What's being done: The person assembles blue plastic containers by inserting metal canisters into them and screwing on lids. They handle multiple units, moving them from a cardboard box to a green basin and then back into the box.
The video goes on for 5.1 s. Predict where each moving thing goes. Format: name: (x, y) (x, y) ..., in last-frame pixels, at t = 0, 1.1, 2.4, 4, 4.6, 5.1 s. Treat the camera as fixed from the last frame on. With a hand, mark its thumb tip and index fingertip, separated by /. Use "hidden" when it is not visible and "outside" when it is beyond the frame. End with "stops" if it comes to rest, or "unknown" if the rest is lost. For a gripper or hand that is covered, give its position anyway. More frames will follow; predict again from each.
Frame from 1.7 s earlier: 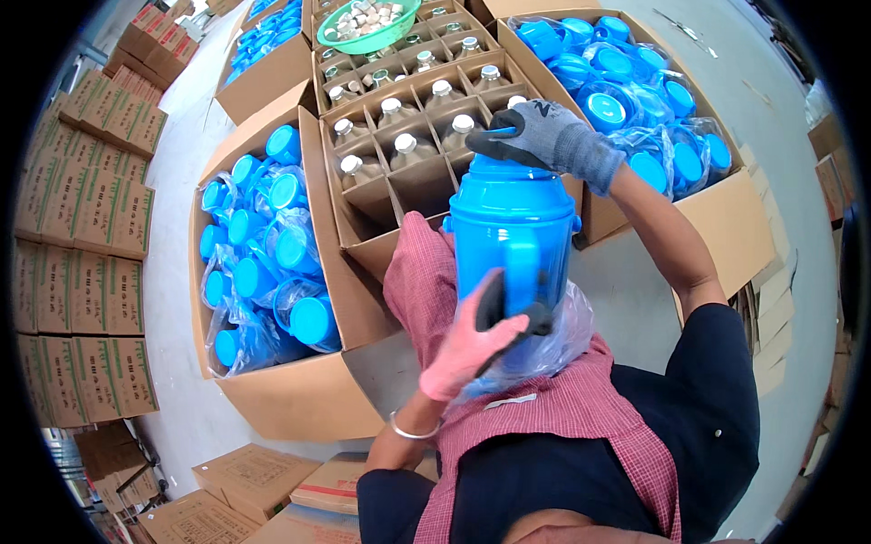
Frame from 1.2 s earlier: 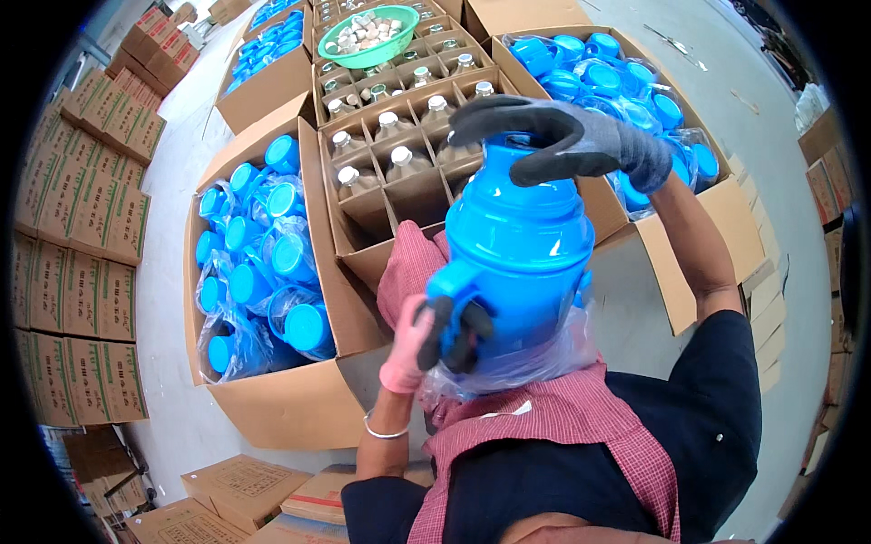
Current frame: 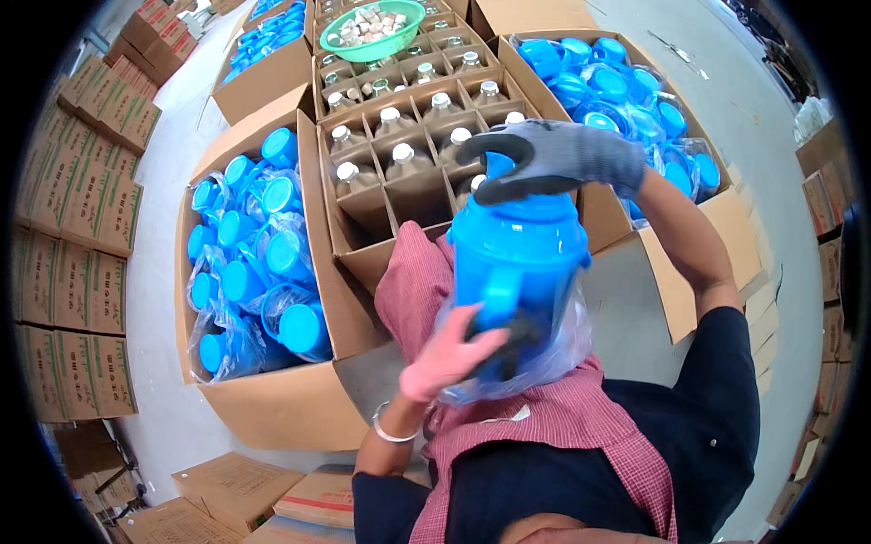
blue plastic thermos: (516, 272) (451, 304) (441, 266) (261, 175) (234, 300) (259, 332)
clear plastic bag: (531, 360) (544, 331) (449, 268) (259, 195) (220, 335) (259, 351)
left hand: (502, 332)/(487, 303) (457, 281)/(471, 257) (402, 280)/(413, 261) (272, 315)/(262, 313) (332, 333)/(304, 327) (329, 329)/(300, 324)
right hand: (490, 190)/(479, 160) (563, 317)/(529, 263) (509, 213)/(458, 221) (391, 132)/(377, 130) (232, 195)/(232, 195) (251, 338)/(225, 315)

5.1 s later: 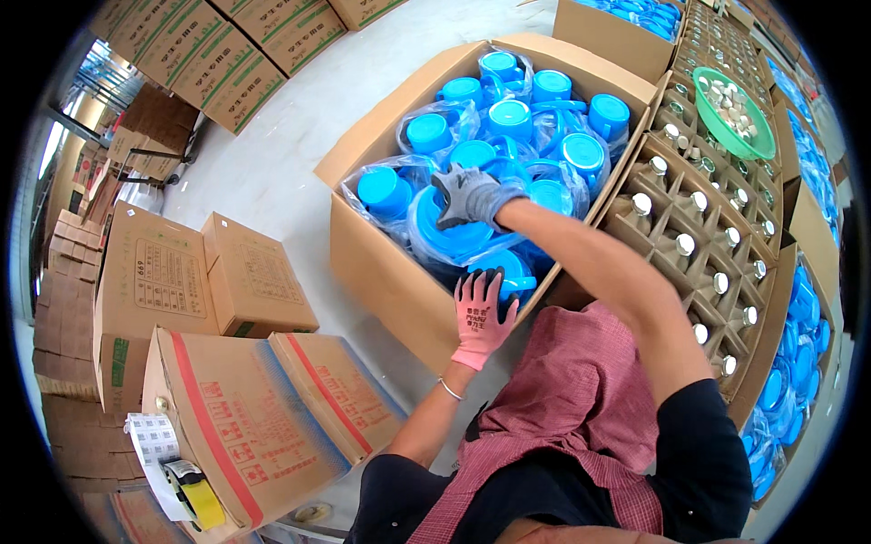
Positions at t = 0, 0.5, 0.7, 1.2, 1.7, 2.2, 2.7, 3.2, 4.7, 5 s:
blue thermos body with handle: (391, 212) (391, 212) (395, 202) (391, 179) (683, 231) (656, 404) (661, 427) (652, 432) (659, 444) (653, 435)
blue thermos shoulder top: hidden hidden hidden (382, 160) outside (689, 322) (693, 356) (682, 364) (702, 362) (687, 347)
blue cup lid: (381, 189) (381, 189) (387, 187) (368, 148) outside (710, 291) (715, 312) (706, 320) (445, 222) (445, 222)
clear plastic bag: (438, 248) (476, 243) (476, 243) (476, 243) hidden hidden hidden hidden hidden hidden
clear plastic bag: (384, 207) (384, 207) (387, 200) (376, 183) (636, 205) (657, 374) (622, 442) (603, 451) (586, 460) (576, 441)
left hand: (515, 302)/(501, 272) (414, 171)/(397, 163) (442, 167)/(401, 162) (407, 153)/(393, 154) (541, 84)/outside (725, 242)/(729, 247) (723, 295)/(726, 283) (719, 313)/(715, 284) (717, 329)/(722, 318) (703, 309)/(693, 298)
right hand: (443, 229)/(437, 181) (518, 264)/(519, 235) (534, 280)/(531, 253) (527, 271)/(527, 250) (745, 219)/(736, 173) (671, 426)/(695, 367) (702, 433)/(703, 417) (741, 334)/(737, 295) (691, 421)/(694, 399) (721, 333)/(724, 308)

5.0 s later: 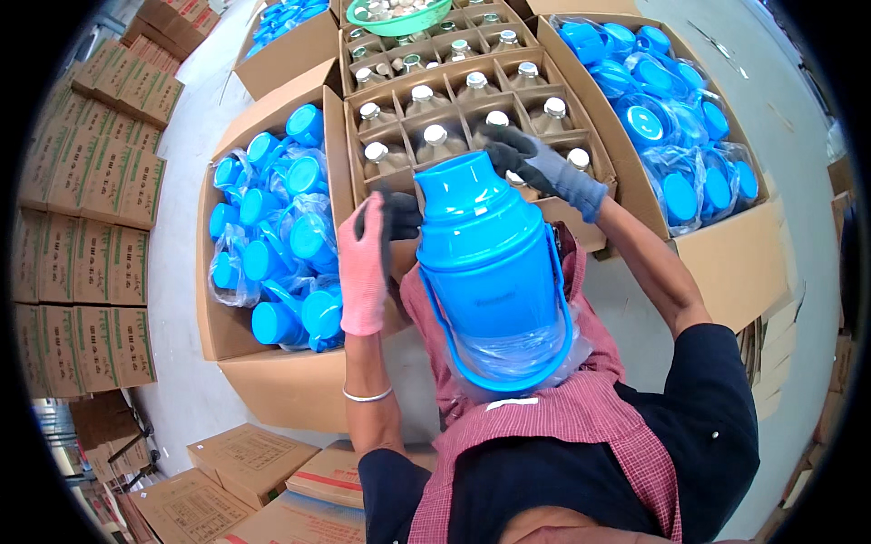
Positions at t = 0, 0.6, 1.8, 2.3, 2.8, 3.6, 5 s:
blue thermos body with handle: (499, 310) (483, 303) (477, 293) stops
blue thermos shoulder top: (472, 211) (450, 208) (392, 224) (316, 217) (315, 82) (366, 105) (429, 169)
silver vacuum canister: (438, 146) (438, 146) (424, 139) (388, 98) (379, 116) (377, 127) (445, 221)
left hand: (393, 197)/(399, 191) (397, 194)/(402, 175) (394, 230)/(370, 212) (301, 234)/(292, 230) (276, 101)/(248, 89) (366, 112)/(308, 69) (372, 144)/(399, 139)
right hand: (485, 166)/(469, 146) (481, 176)/(465, 136) (423, 143)/(414, 108) (366, 62)/(363, 21) (370, 46)/(360, 33) (409, 61)/(383, 63) (453, 138)/(442, 153)

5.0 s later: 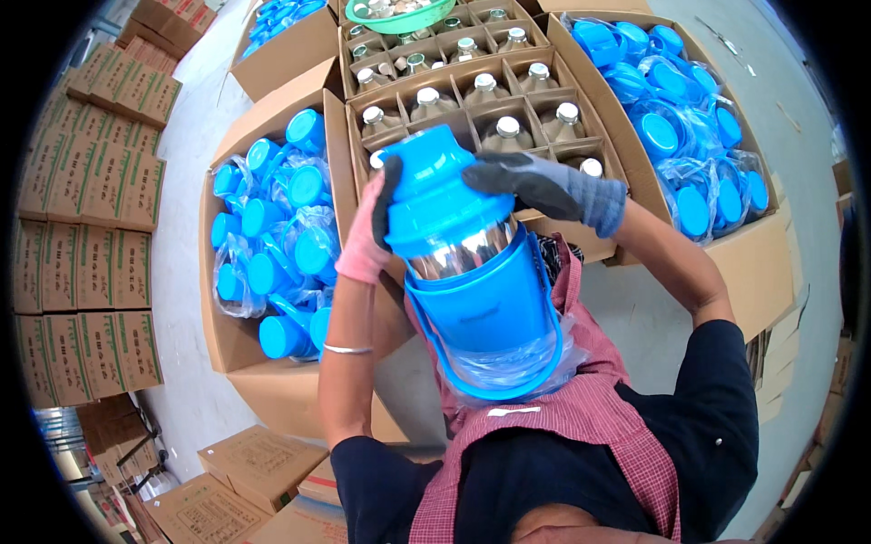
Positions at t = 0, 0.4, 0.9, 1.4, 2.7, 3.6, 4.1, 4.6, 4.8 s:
blue thermos body with handle: (490, 316) (490, 319) (491, 323) (499, 323) (540, 317) (527, 313) (518, 322) (521, 322) (523, 331)
blue thermos shoulder top: (442, 190) (454, 219) (455, 233) (468, 239) (592, 251) (559, 254) (564, 273) (533, 251) (531, 271)
clear plastic bag: (509, 364) (509, 364) (509, 364) (509, 364) (512, 398) (525, 377) (516, 388) (524, 384) (523, 382)
left hand: (382, 166)/(410, 157) (407, 209)/(420, 199) (423, 234)/(413, 215) (432, 252)/(421, 220) (518, 371)/(537, 334) (528, 364)/(529, 328) (473, 350)/(495, 333) (461, 395)/(458, 334) (481, 353)/(485, 332)
right hand: (472, 170)/(458, 177) (469, 202)/(457, 174) (453, 198)/(431, 185) (458, 208)/(437, 192) (619, 218)/(596, 169) (566, 225)/(546, 179) (558, 265)/(522, 212) (524, 235)/(493, 182) (503, 241)/(465, 217)

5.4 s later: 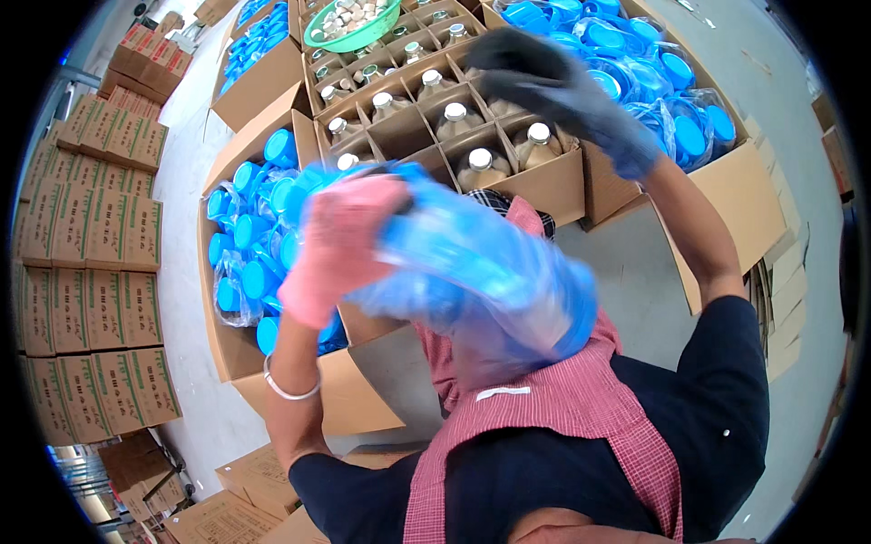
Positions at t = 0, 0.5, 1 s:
blue thermos body with handle: (470, 272) (477, 275) (483, 233)
clear plastic bag: (483, 292) (452, 287) (484, 201)
left hand: (413, 237)/(406, 204) (388, 248)/(391, 238) (397, 262)/(400, 254)
right hand: (487, 98)/(477, 81) (543, 241)/(500, 231) (544, 142)/(523, 121)

